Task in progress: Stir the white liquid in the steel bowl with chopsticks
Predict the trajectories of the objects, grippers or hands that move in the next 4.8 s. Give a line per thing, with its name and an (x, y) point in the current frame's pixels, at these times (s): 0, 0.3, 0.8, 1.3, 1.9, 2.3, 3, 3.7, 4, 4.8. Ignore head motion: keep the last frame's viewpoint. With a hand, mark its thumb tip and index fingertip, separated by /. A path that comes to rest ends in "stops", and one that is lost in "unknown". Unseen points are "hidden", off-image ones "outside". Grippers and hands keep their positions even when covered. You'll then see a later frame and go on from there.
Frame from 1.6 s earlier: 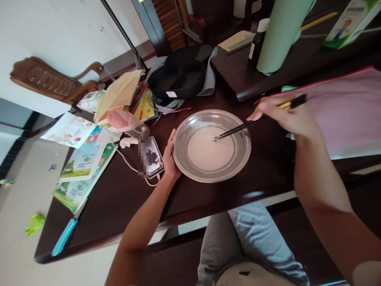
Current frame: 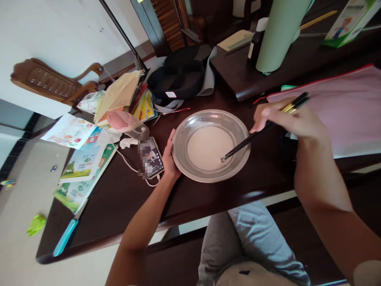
pair of black chopsticks with gold bands: (265, 127) (259, 119) (259, 118) (261, 119) (257, 132) (263, 125) (239, 131) (260, 125) (239, 132) (242, 136)
right hand: (253, 113)/(253, 131) (250, 108)/(247, 123) (249, 106)/(247, 121) (252, 106)/(251, 123) (250, 117)/(250, 134) (254, 108)/(253, 127) (236, 123)/(236, 133) (252, 108)/(251, 127) (237, 125)/(235, 135) (239, 128)/(239, 139)

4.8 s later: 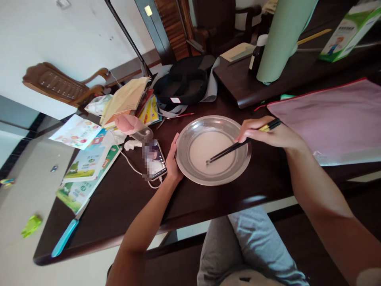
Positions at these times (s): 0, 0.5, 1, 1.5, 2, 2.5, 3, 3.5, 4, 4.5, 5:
pair of black chopsticks with gold bands: (244, 142) (239, 141) (241, 137) (247, 133) (260, 128) (261, 131) (257, 136) (250, 139) (240, 141) (239, 138) (244, 134)
right hand: (242, 135)/(241, 144) (237, 136)/(236, 144) (239, 131)/(238, 139) (241, 125)/(241, 135) (250, 116)/(251, 132) (251, 117)/(253, 134) (247, 123)/(249, 138) (243, 129)/(243, 140) (238, 135)/(238, 144) (236, 131)/(237, 140) (239, 127)/(239, 136)

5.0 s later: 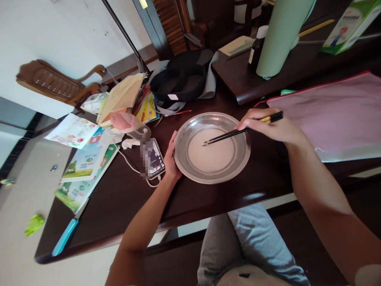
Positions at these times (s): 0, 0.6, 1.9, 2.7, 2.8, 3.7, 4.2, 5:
pair of black chopsticks with gold bands: (243, 130) (259, 127) (260, 124) (256, 124) (262, 126) (260, 130) (250, 136) (259, 129)
right hand: (239, 122)/(239, 132) (248, 113)/(250, 130) (249, 111)/(250, 128) (246, 112)/(247, 127) (250, 111)/(252, 130) (249, 116)/(251, 132) (244, 125)/(244, 138) (249, 115)/(250, 133)

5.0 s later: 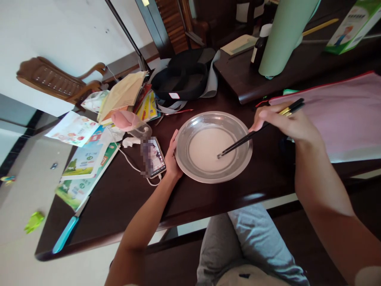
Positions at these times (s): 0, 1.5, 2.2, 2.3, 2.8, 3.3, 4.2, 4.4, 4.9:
pair of black chopsticks with gold bands: (261, 129) (241, 135) (262, 128) (247, 137) (242, 137) (244, 132) (246, 131) (260, 133) (257, 134)
right hand: (251, 114)/(252, 132) (239, 130)/(238, 138) (252, 114)/(253, 131) (243, 128)/(243, 140) (240, 131)/(239, 140) (241, 124)/(240, 135) (242, 123)/(241, 133) (250, 120)/(251, 135) (249, 120)/(250, 135)

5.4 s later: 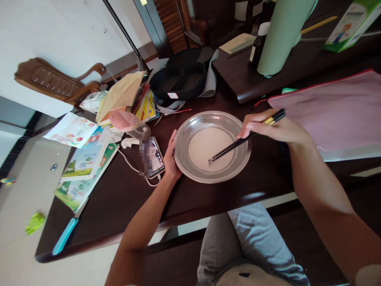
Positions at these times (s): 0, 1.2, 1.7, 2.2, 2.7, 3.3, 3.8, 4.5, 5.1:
pair of black chopsticks with gold bands: (248, 137) (263, 126) (253, 134) (244, 136) (243, 132) (265, 125) (259, 131) (262, 122) (246, 136)
right hand: (242, 127)/(243, 140) (251, 111)/(253, 130) (246, 121)/(246, 136) (241, 129)/(241, 139) (240, 125)/(239, 135) (253, 110)/(254, 128) (248, 117)/(251, 133) (251, 109)/(251, 126) (242, 126)/(242, 138)

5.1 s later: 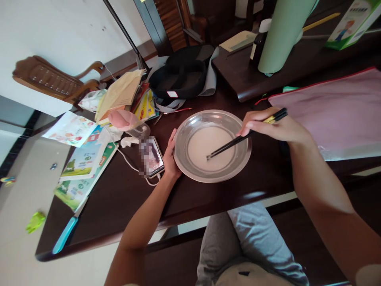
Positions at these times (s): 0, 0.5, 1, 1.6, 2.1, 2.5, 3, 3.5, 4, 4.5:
pair of black chopsticks with gold bands: (247, 135) (244, 130) (255, 123) (261, 130) (248, 136) (255, 133) (242, 137) (242, 131) (255, 123) (265, 122)
right hand: (243, 125)/(243, 137) (242, 123)/(241, 133) (248, 112)/(246, 126) (252, 115)/(252, 133) (244, 126)/(245, 139) (249, 119)/(250, 135) (241, 128)/(241, 139) (242, 123)/(240, 133) (249, 110)/(247, 126) (255, 107)/(255, 126)

